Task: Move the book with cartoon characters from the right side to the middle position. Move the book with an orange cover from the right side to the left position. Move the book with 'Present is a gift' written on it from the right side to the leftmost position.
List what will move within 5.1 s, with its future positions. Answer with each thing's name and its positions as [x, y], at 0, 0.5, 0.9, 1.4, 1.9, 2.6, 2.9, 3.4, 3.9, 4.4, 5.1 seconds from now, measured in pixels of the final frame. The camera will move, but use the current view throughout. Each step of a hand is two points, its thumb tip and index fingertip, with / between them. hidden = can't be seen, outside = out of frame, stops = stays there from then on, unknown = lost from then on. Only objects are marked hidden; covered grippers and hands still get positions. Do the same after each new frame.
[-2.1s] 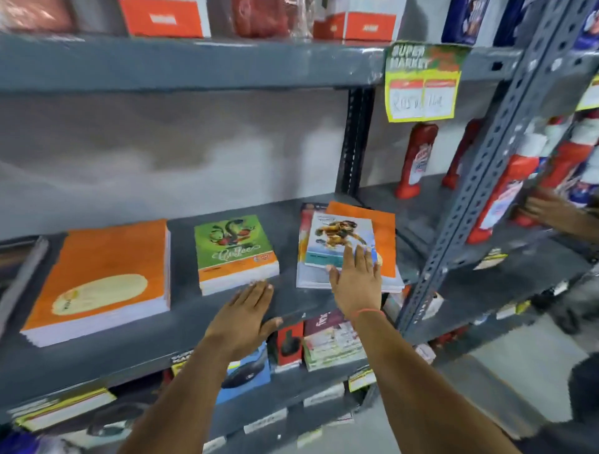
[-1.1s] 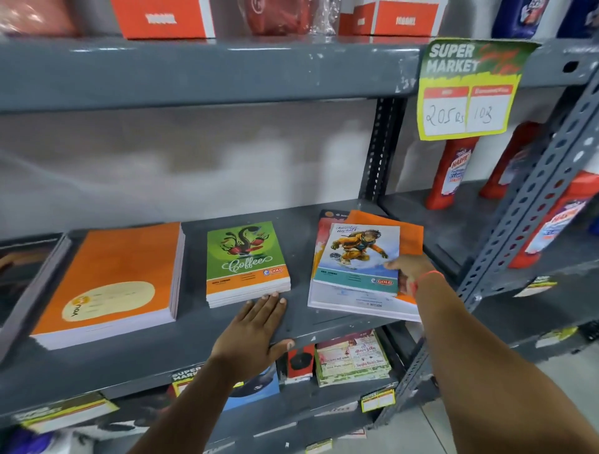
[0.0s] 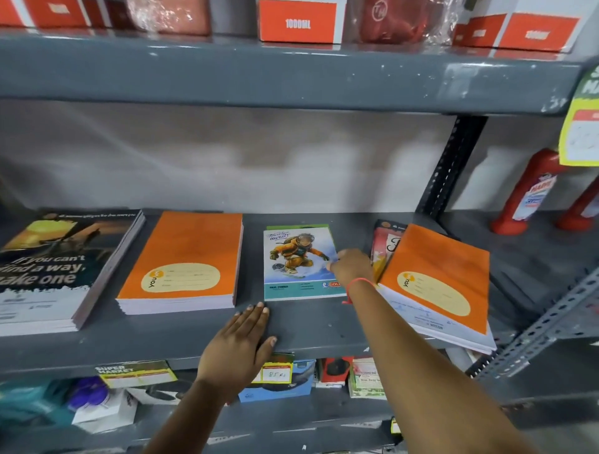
orange notebook: [440, 276] [443, 269] [442, 272] [444, 265] [284, 227] [188, 253] stops
'Present is a gift' notebook: [386, 248] [386, 248] [386, 248] [386, 248] [386, 248] [386, 248] [386, 248] [420, 273] [427, 277] [414, 261] [59, 229]
left hand: [272, 329]/[263, 329] [394, 294]/[389, 297] [395, 274]/[388, 274] [403, 272]/[400, 270] [243, 252]/[235, 256] [136, 288]/[132, 291] [165, 255]/[162, 245] [388, 304]/[385, 301] [382, 297]/[377, 291] [366, 273]/[376, 277] outside
right hand: [329, 262]/[335, 266] [452, 298]/[467, 286] [478, 321]/[474, 324] [486, 305]/[483, 309] [317, 256]/[324, 256] [220, 277]/[238, 266] [247, 257]/[260, 244] [464, 312]/[484, 311] [484, 328]/[493, 331] [470, 300]/[476, 303] [110, 253]/[127, 241]

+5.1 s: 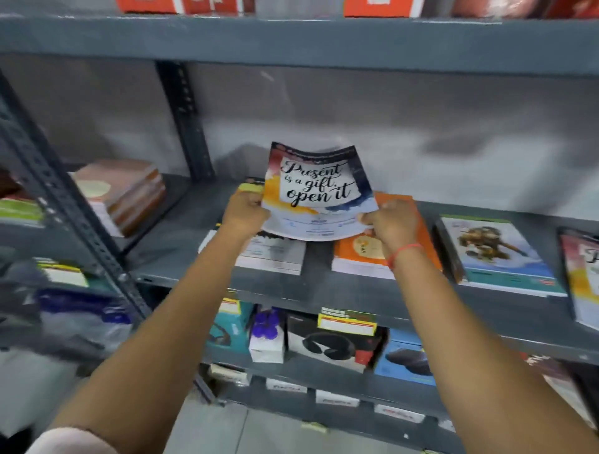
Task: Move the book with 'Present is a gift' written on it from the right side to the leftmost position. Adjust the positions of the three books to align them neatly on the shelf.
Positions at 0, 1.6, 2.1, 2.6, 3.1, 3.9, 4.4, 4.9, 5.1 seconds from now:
'Present is a gift' notebook: [316, 190] [390, 215] [390, 215] [390, 215] [390, 215] hidden hidden hidden hidden
'Present is a gift' notebook: [582, 276] [582, 276] [575, 289] [587, 295] [536, 225] [277, 211] [278, 225] [272, 225] [273, 224]
left hand: [265, 216]/[278, 210] [538, 268]/[531, 277] outside/[596, 321] outside [561, 269]/[598, 270] [203, 248]/[205, 244] [204, 244]/[197, 229] [197, 237]/[199, 227] [205, 238]/[206, 225]
right hand: [354, 216]/[365, 208] [573, 271]/[562, 277] outside outside outside [298, 250]/[301, 254] [309, 250]/[326, 245] [294, 251]/[311, 239] [288, 254]/[305, 239]

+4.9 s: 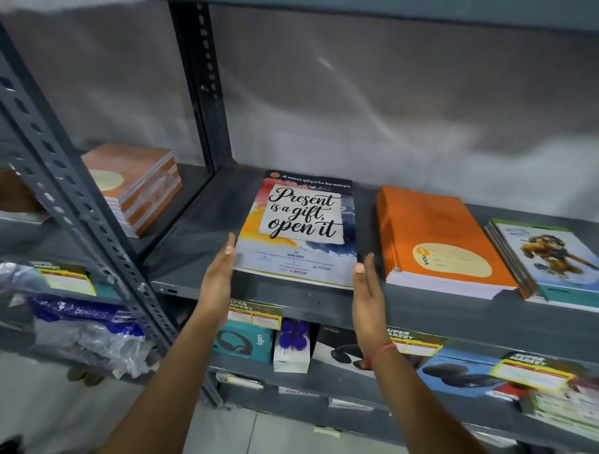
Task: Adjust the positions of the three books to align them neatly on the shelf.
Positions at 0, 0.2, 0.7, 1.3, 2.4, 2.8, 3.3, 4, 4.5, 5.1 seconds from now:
left hand: [235, 243]/[234, 231] [246, 246]/[242, 229] [241, 267]/[237, 245] [242, 266]/[238, 242] [241, 254]/[235, 239] [240, 256]/[233, 241] [239, 246]/[235, 244] [407, 261]/[394, 249] [405, 272]/[393, 254] [403, 269]/[391, 255]
right hand: [354, 263]/[366, 247] [346, 267]/[359, 247] [343, 285]/[356, 258] [345, 279]/[357, 255] [349, 274]/[358, 255] [350, 273]/[358, 256] [367, 281]/[364, 260] [509, 281]/[506, 266] [504, 290]/[501, 268] [504, 283]/[502, 267]

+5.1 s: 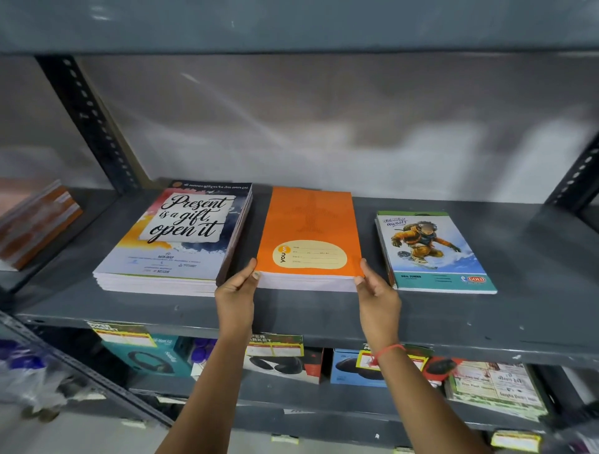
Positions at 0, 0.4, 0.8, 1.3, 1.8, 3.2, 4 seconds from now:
left hand: [259, 273]/[254, 260] [258, 274]/[255, 261] [258, 274]/[255, 261] [258, 276]/[255, 262] [338, 281]/[330, 249] [399, 280]/[389, 265] [397, 278]/[390, 267]
right hand: [356, 276]/[360, 259] [355, 276]/[360, 259] [356, 280]/[361, 262] [357, 282]/[361, 264] [433, 285]/[429, 264] [490, 285]/[483, 268] [492, 283]/[486, 269]

